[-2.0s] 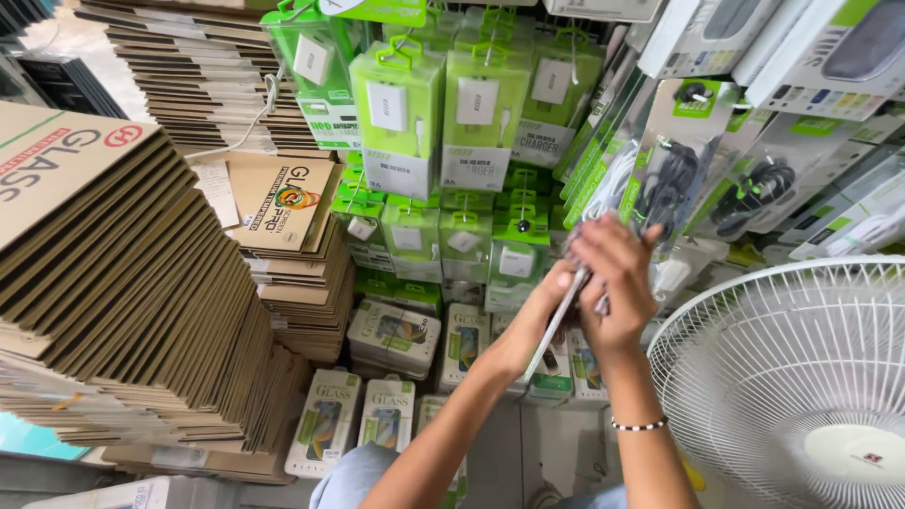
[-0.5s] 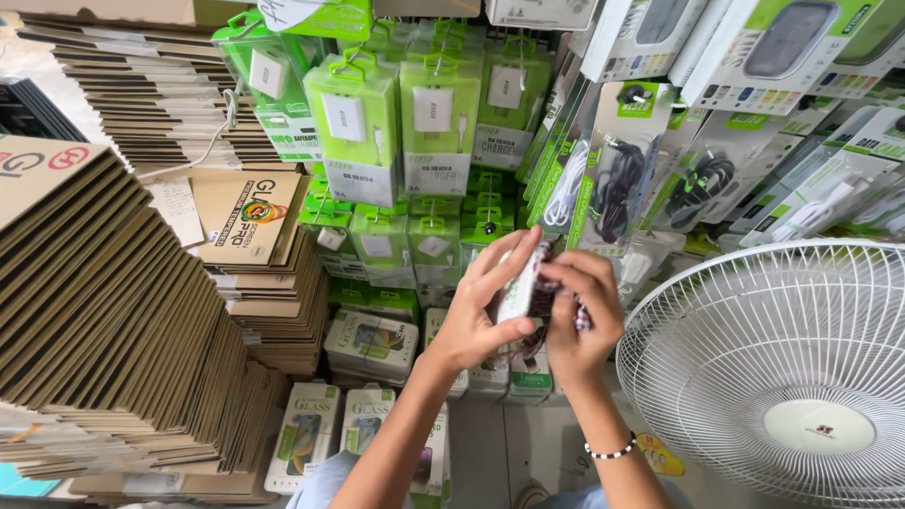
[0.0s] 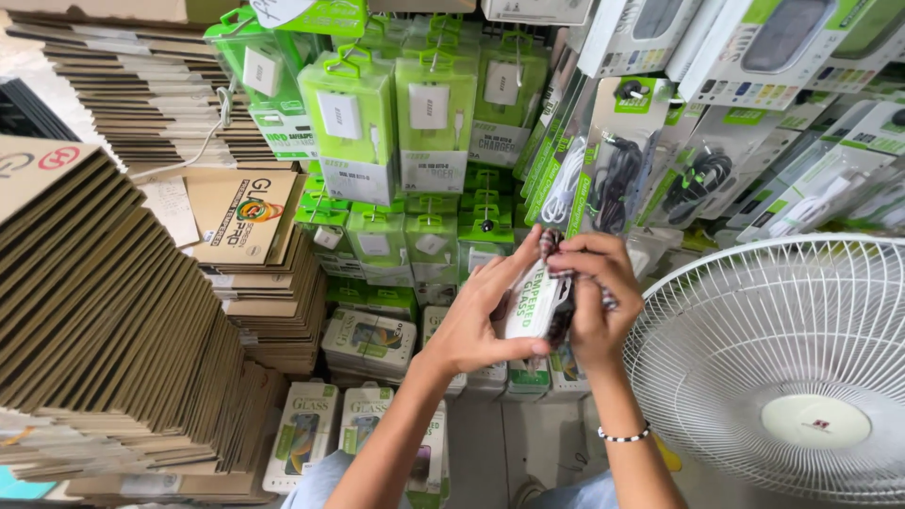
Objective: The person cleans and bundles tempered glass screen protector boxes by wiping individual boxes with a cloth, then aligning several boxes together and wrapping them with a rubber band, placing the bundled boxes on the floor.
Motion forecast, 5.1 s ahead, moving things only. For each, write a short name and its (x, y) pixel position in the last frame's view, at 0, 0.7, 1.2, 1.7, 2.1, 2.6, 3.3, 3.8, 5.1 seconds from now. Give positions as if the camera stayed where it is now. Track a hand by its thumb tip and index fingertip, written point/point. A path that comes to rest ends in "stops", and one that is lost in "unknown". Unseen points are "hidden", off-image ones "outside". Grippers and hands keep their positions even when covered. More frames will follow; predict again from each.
white and green tempered glass box: (537, 300) (527, 299) (505, 281) (474, 299) (436, 367) (428, 418) (440, 415) stops
checkered cloth: (568, 290) (568, 294) (507, 331) (491, 321) (474, 380) (470, 418) outside outside outside
left hand: (549, 356)/(529, 228) (544, 334)/(527, 228) (507, 260)/(513, 212) (447, 260)/(476, 215) (424, 348)/(421, 328) (406, 425)/(416, 388) outside/(808, 480) outside outside
right hand: (581, 270)/(558, 262) (574, 272)/(551, 271) (518, 328)/(504, 299) (491, 299)/(494, 259) (449, 367)/(462, 372) (447, 406)/(465, 430) outside outside outside

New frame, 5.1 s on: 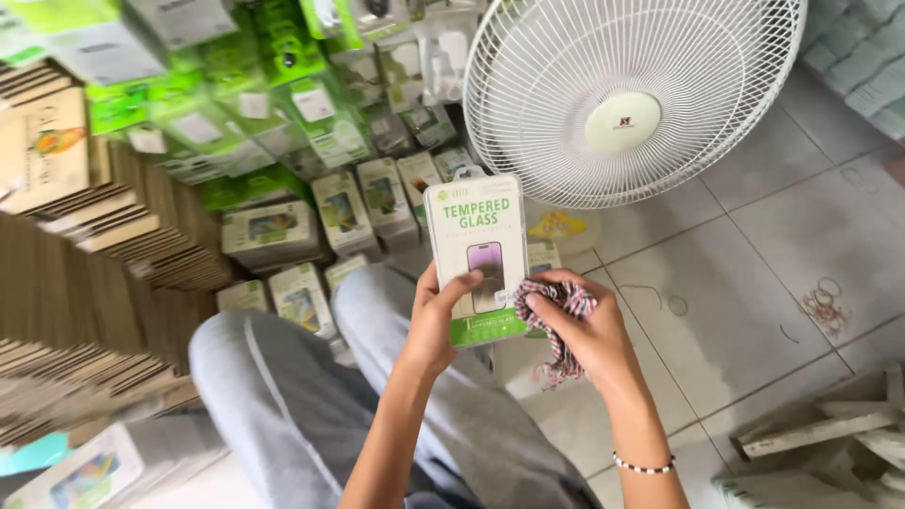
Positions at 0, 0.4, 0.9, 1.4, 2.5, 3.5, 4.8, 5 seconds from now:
white and green tempered glass box: (479, 262) (481, 323) (528, 370) (566, 429) (529, 507) (537, 504) (516, 464) (520, 457)
checkered cloth: (557, 318) (580, 406) (635, 470) outside (597, 494) (611, 482) (633, 439) (635, 434)
left hand: (475, 277)/(476, 249) (489, 313)/(425, 232) (534, 371)/(537, 320) (565, 441)/(573, 416) (546, 483)/(542, 409) (564, 497)/(572, 420) (524, 470)/(559, 383) (528, 460)/(556, 380)
right hand: (530, 301)/(526, 285) (545, 378)/(545, 366) (599, 438)/(609, 422) outside/(617, 452) (551, 493)/(553, 413) (564, 470)/(577, 429) (571, 438)/(570, 415) (570, 439)/(571, 416)

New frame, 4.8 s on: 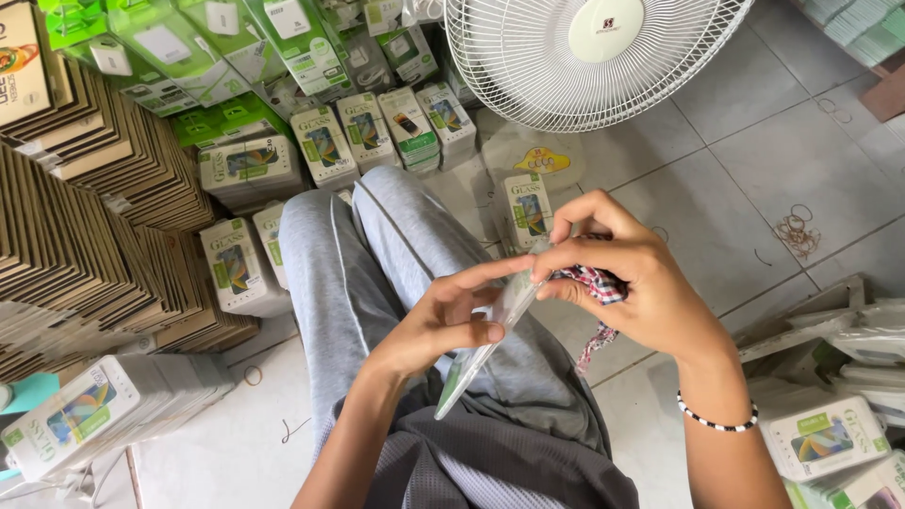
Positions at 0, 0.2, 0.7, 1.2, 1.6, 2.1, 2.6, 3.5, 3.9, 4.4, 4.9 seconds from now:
white and green tempered glass box: (492, 332) (495, 329) (509, 316) (606, 368) (607, 381) (611, 364) (658, 375) (624, 365) (605, 345) (590, 334) (538, 298)
checkered cloth: (594, 290) (595, 288) (577, 342) (679, 417) (687, 424) (665, 413) (644, 430) (617, 427) (578, 409) (577, 403) (552, 369)
left hand: (499, 338)/(528, 263) (502, 333)/(526, 263) (516, 317)/(542, 252) (628, 376)/(668, 344) (634, 387)/(667, 360) (609, 374)/(644, 343) (607, 389)/(640, 348) (566, 390)/(587, 319) (551, 382)/(569, 298) (529, 381)/(546, 283) (491, 364)/(496, 268)
right hand: (540, 300)/(538, 276) (539, 303)/(539, 280) (561, 318)/(535, 300) (673, 404)/(665, 365) (665, 393)/(669, 376) (643, 387)/(644, 365) (630, 404)/(638, 375) (617, 413)/(611, 374) (573, 388)/(573, 363) (566, 384)/(560, 350) (545, 360)/(519, 320)

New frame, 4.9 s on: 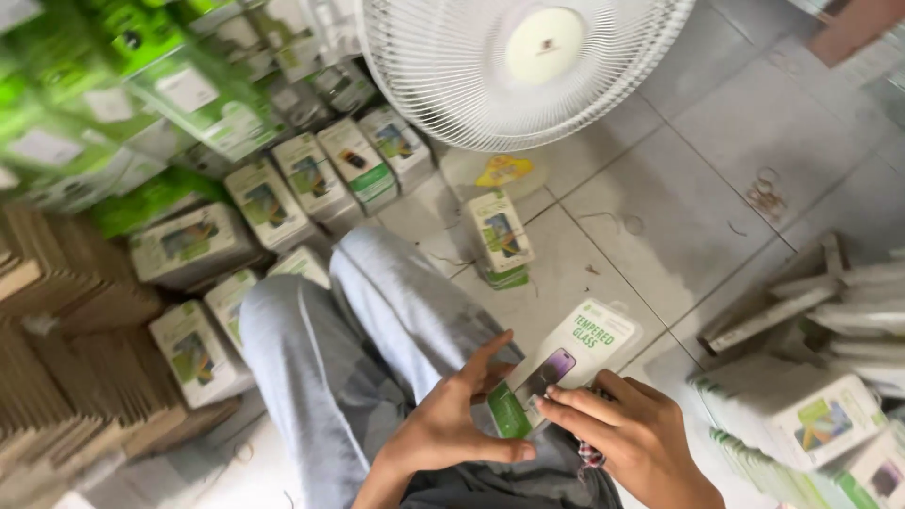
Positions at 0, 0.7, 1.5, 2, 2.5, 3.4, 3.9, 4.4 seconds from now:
white and green tempered glass box: (560, 368) (254, 288) (260, 273) (198, 242) (150, 217) (214, 221) (247, 243) (204, 267)
checkered cloth: (591, 450) (379, 324) (120, 196) (177, 210) (77, 309) (122, 267) (234, 255) (323, 241)
left hand: (527, 459)/(506, 333) (255, 315)/(254, 268) (176, 290)/(261, 234) (127, 267)/(189, 193) (33, 267)/(167, 172) (116, 264)/(191, 192) (187, 256)/(252, 200) (107, 278)/(199, 197)
right hand: (580, 435)/(545, 399) (367, 315)/(377, 274) (171, 191)/(104, 178) (93, 272)/outside (109, 292)/outside (175, 290)/(96, 254) (266, 277)/(209, 234) (330, 244)/(296, 206)

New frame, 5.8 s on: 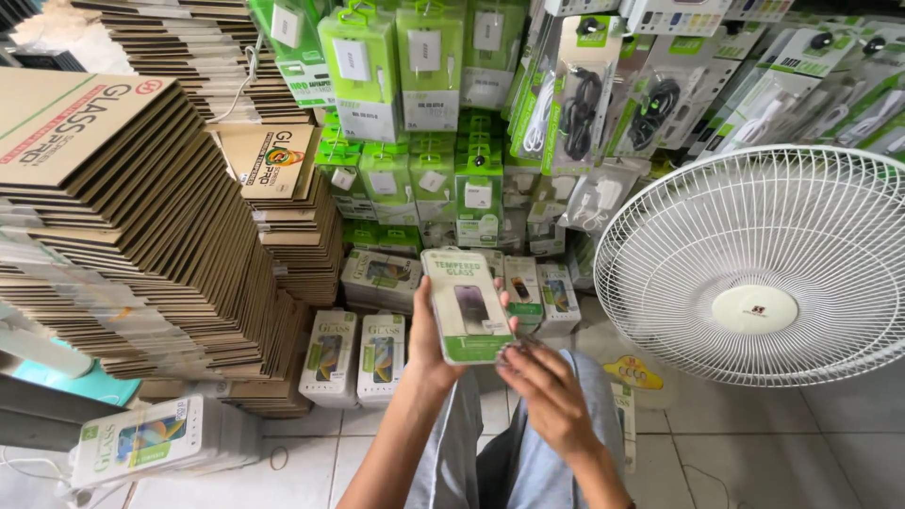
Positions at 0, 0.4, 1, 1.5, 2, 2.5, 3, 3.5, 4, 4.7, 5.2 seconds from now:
white and green tempered glass box: (468, 305) (510, 311) (467, 313) (465, 304) (448, 284) (453, 328) (450, 309) (444, 343) (434, 354) stops
checkered cloth: (515, 353) (496, 320) (465, 316) (495, 339) (500, 361) (492, 360) (468, 267) (476, 354) (504, 357) (640, 503) outside
left hand: (421, 274)/(488, 270) (442, 292)/(526, 294) (424, 302)/(476, 294) (450, 295)/(463, 280) (476, 289)/(401, 251) (433, 310)/(472, 283) (443, 322)/(461, 269) (426, 350)/(430, 314) (431, 345)/(431, 313) (603, 448)/(599, 416) (594, 448)/(599, 444)
right hand: (522, 382)/(506, 367) (474, 356)/(455, 320) (462, 349)/(462, 306) (504, 295)/(503, 286) (489, 356)/(498, 339) (512, 346)/(513, 307) (471, 273)/(473, 243) (461, 334)/(471, 332) (501, 331)/(507, 327) (642, 457)/(652, 443) (666, 501)/(673, 490)

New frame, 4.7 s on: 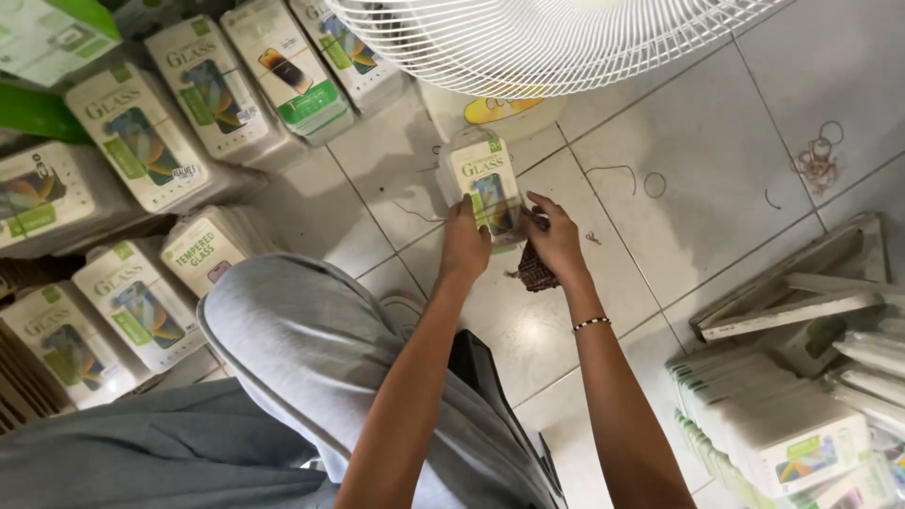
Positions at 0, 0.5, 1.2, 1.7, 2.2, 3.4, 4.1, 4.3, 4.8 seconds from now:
white and green tempered glass box: (138, 286) (138, 286) (138, 286) (138, 286) (138, 286) (138, 286) (138, 286) (155, 288) (167, 281)
white and green tempered glass box: (208, 257) (208, 257) (208, 257) (208, 257) (208, 257) (208, 257) (248, 249) (258, 244) (233, 260)
checkered cloth: (536, 259) (566, 278) (509, 297) (509, 297) (509, 297) (509, 297) hidden hidden hidden
rubber-banded bundle of glass boxes: (488, 191) (497, 187) (434, 199) (434, 199) (434, 199) (434, 199) hidden hidden hidden
left hand: (482, 230)/(465, 195) (473, 236)/(477, 227) outside (31, 351)/(38, 323) (222, 325)/(220, 310) (253, 316)/(222, 309) (257, 312)/(208, 301) (256, 310)/(202, 297) (256, 299)/(205, 283)
right hand: (524, 218)/(530, 192) (559, 247)/(564, 231) unknown

